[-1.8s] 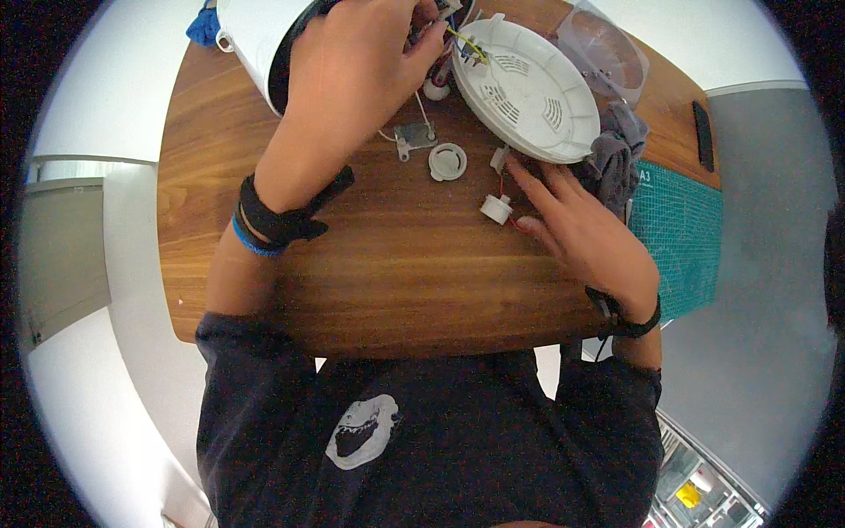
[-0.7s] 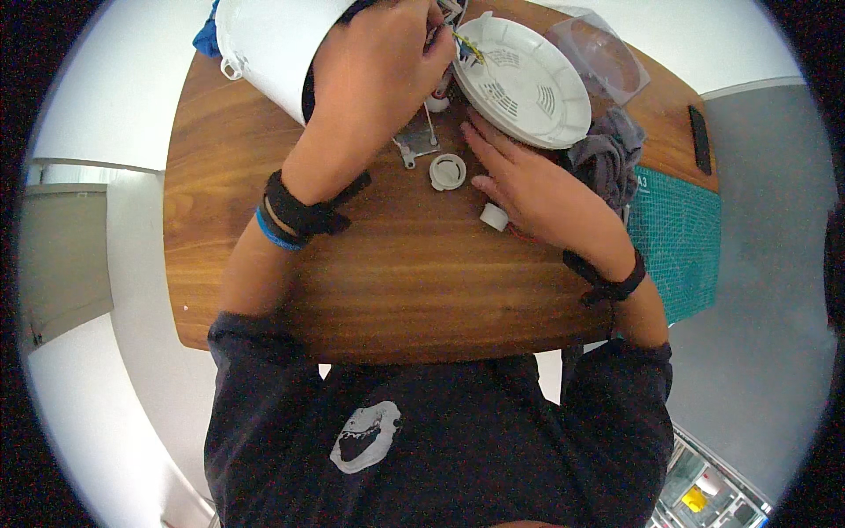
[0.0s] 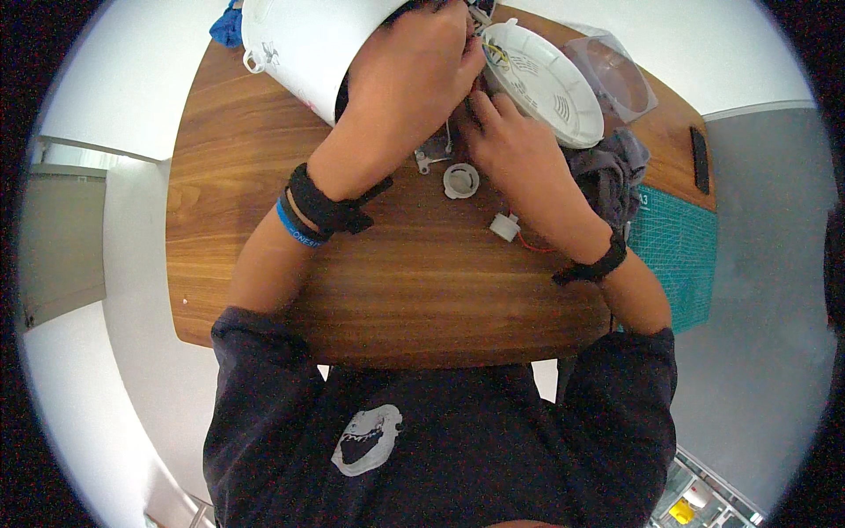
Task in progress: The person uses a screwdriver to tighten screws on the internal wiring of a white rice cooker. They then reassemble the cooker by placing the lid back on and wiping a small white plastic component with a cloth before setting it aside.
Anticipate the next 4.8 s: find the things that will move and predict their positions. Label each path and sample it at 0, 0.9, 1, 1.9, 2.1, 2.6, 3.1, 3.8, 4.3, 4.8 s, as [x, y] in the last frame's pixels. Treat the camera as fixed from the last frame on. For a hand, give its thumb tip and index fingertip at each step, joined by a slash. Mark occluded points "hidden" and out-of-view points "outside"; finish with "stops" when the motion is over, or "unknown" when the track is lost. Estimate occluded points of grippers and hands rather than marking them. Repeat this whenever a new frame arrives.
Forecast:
red and white screwdriver: hidden [481, 149] [494, 144] [593, 85] [587, 85] [572, 89] [567, 91] [558, 91] [567, 107] [552, 130]
white floral rice cooker body: [325, 40] [343, 9] [352, 3] outside outside outside outside outside outside outside
round white vented base cover: [543, 84] [529, 117] stops
left hand: [473, 38]/[451, 34] [461, 56]/[443, 37] [458, 54]/[442, 40] [467, 56]/[452, 43] [464, 55]/[454, 42] [469, 55]/[454, 39] [462, 53]/[452, 36] stops
right hand: [483, 145]/[471, 120] [486, 221]/[465, 173] [501, 222]/[485, 174] [601, 157]/[584, 99] [576, 142]/[572, 96] [553, 142]/[553, 103] [546, 142]/[548, 105] [534, 137]/[536, 99] [563, 143]/[560, 113] [534, 149]/[524, 129]

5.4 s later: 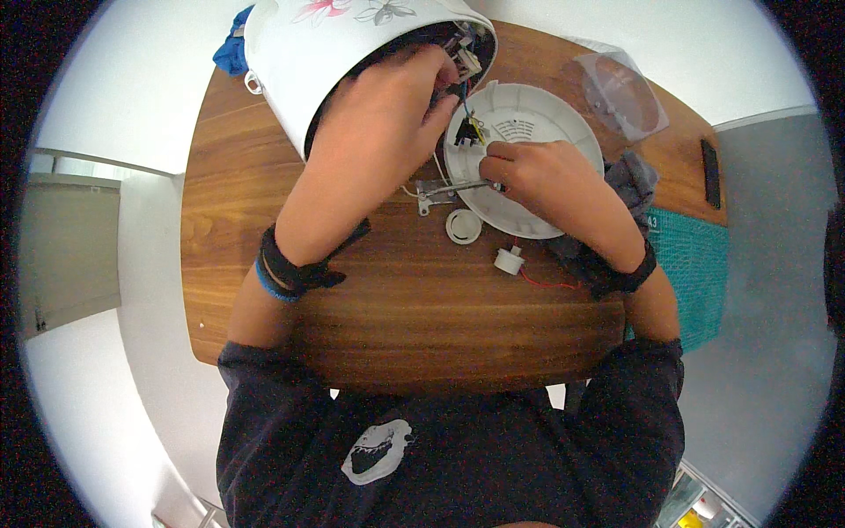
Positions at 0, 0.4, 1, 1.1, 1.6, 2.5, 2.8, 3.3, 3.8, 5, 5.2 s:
red and white screwdriver: [502, 186] [504, 185] [505, 187] [509, 182] [555, 160] [557, 128] [547, 132] [517, 139] [520, 133] [515, 113] [513, 112]
left hand: [450, 99]/[440, 80] [449, 111]/[440, 82] [450, 114]/[444, 75] [450, 114]/[444, 73] [456, 124]/[439, 80] [474, 124]/[446, 79] [466, 115]/[447, 69] [460, 115]/[446, 77] [447, 101]/[440, 75] [459, 93]/[441, 75] [456, 92]/[443, 75]
right hand: [505, 183]/[496, 175] [504, 184]/[494, 172] [505, 188]/[484, 171] [505, 189]/[488, 168] [526, 160]/[513, 140] [520, 126]/[522, 114] [511, 134]/[517, 125] [483, 144]/[481, 124] [485, 142]/[489, 129] [477, 119]/[491, 106] [473, 120]/[484, 106]

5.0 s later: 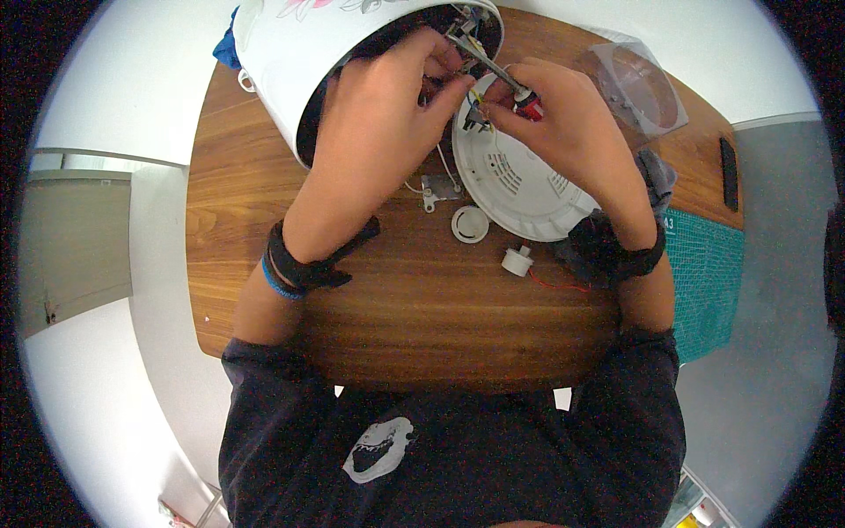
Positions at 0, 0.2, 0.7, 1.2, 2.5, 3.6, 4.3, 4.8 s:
red and white screwdriver: [527, 103] [524, 103] [547, 105] stops
left hand: [465, 81]/[446, 63] [462, 80]/[448, 63] [468, 91]/[452, 78] [465, 91]/[455, 74] [471, 99]/[459, 75] [467, 102]/[458, 72] [474, 114]/[452, 74] [478, 120]/[454, 79]
right hand: [486, 110]/[501, 96] [481, 110]/[493, 95] [491, 112]/[505, 90] [490, 104]/[492, 79] [492, 101]/[495, 83] [487, 104]/[489, 91] [487, 119]/[485, 102] [490, 113]/[491, 103]

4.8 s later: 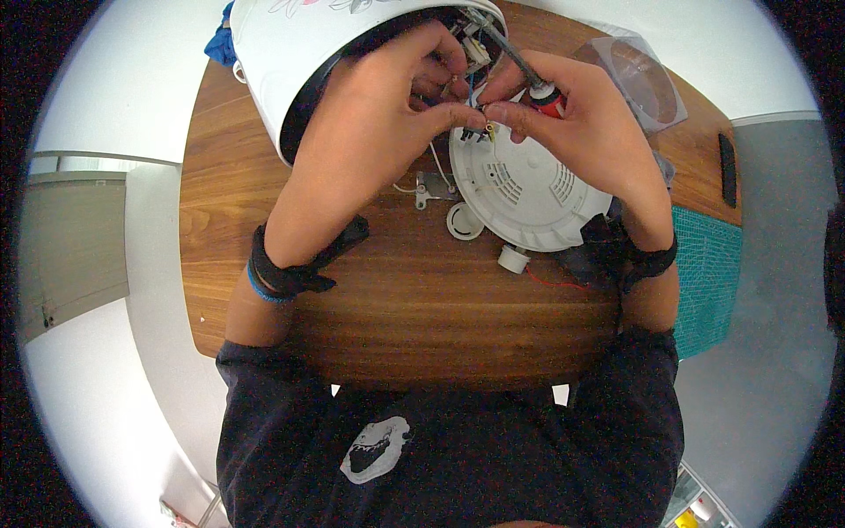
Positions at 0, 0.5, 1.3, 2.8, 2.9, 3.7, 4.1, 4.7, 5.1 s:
left hand: [474, 119]/[450, 76] [464, 95]/[453, 71] [464, 91]/[456, 67] [471, 90]/[460, 71] [471, 90]/[461, 71] [474, 85]/[464, 69] [470, 85]/[463, 69] [476, 85]/[463, 69] [477, 83]/[467, 63]
right hand: [487, 111]/[488, 101] [493, 100]/[495, 84] [500, 100]/[497, 77] [500, 84]/[506, 61] [501, 84]/[506, 61] [496, 83]/[505, 64] [495, 87]/[500, 64] [493, 88]/[496, 63] [501, 97]/[511, 77]

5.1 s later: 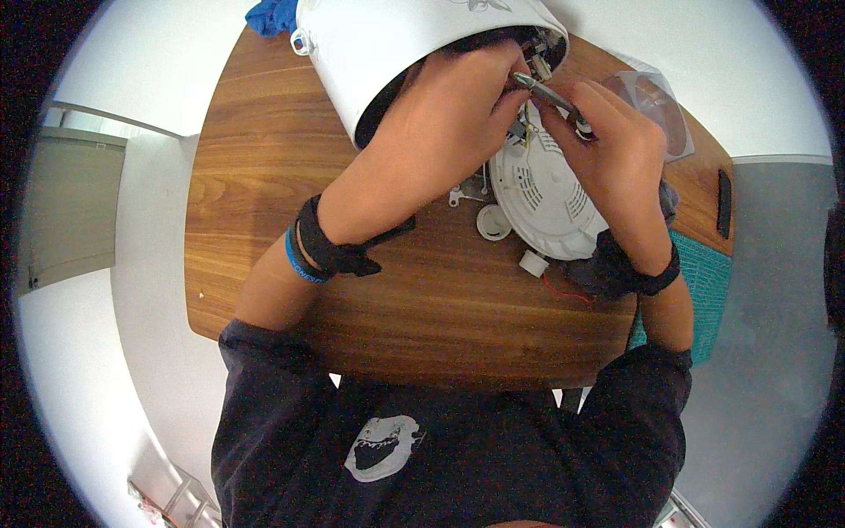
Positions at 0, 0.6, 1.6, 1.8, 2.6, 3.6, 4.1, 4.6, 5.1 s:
red and white screwdriver: [584, 129] [583, 122] [594, 121] [621, 134] [597, 163] [590, 174] [586, 178] [591, 182] [586, 177]
white floral rice cooker body: [408, 37] [409, 36] [408, 35] [407, 34] [421, 28] stops
right hand: [542, 113]/[554, 98] [534, 105]/[546, 87] [541, 104]/[552, 81] [576, 117]/[579, 94] [594, 175]/[563, 103] [591, 188]/[583, 139] [584, 185]/[582, 155] [579, 194]/[567, 175] [587, 208]/[561, 142]

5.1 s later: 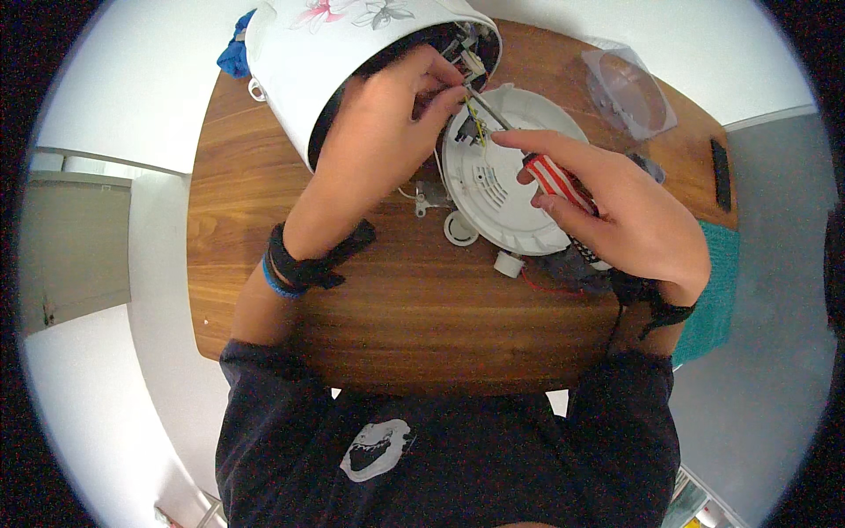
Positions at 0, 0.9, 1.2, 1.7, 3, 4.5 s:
red and white screwdriver: [539, 166] [547, 151] [546, 151] [544, 150] [541, 146] [535, 155]
right hand: [547, 200]/[504, 135] [546, 179]/[551, 137] [545, 172]/[558, 141] [540, 166]/[556, 143] [527, 157]/[535, 158] [521, 142]/[519, 131]

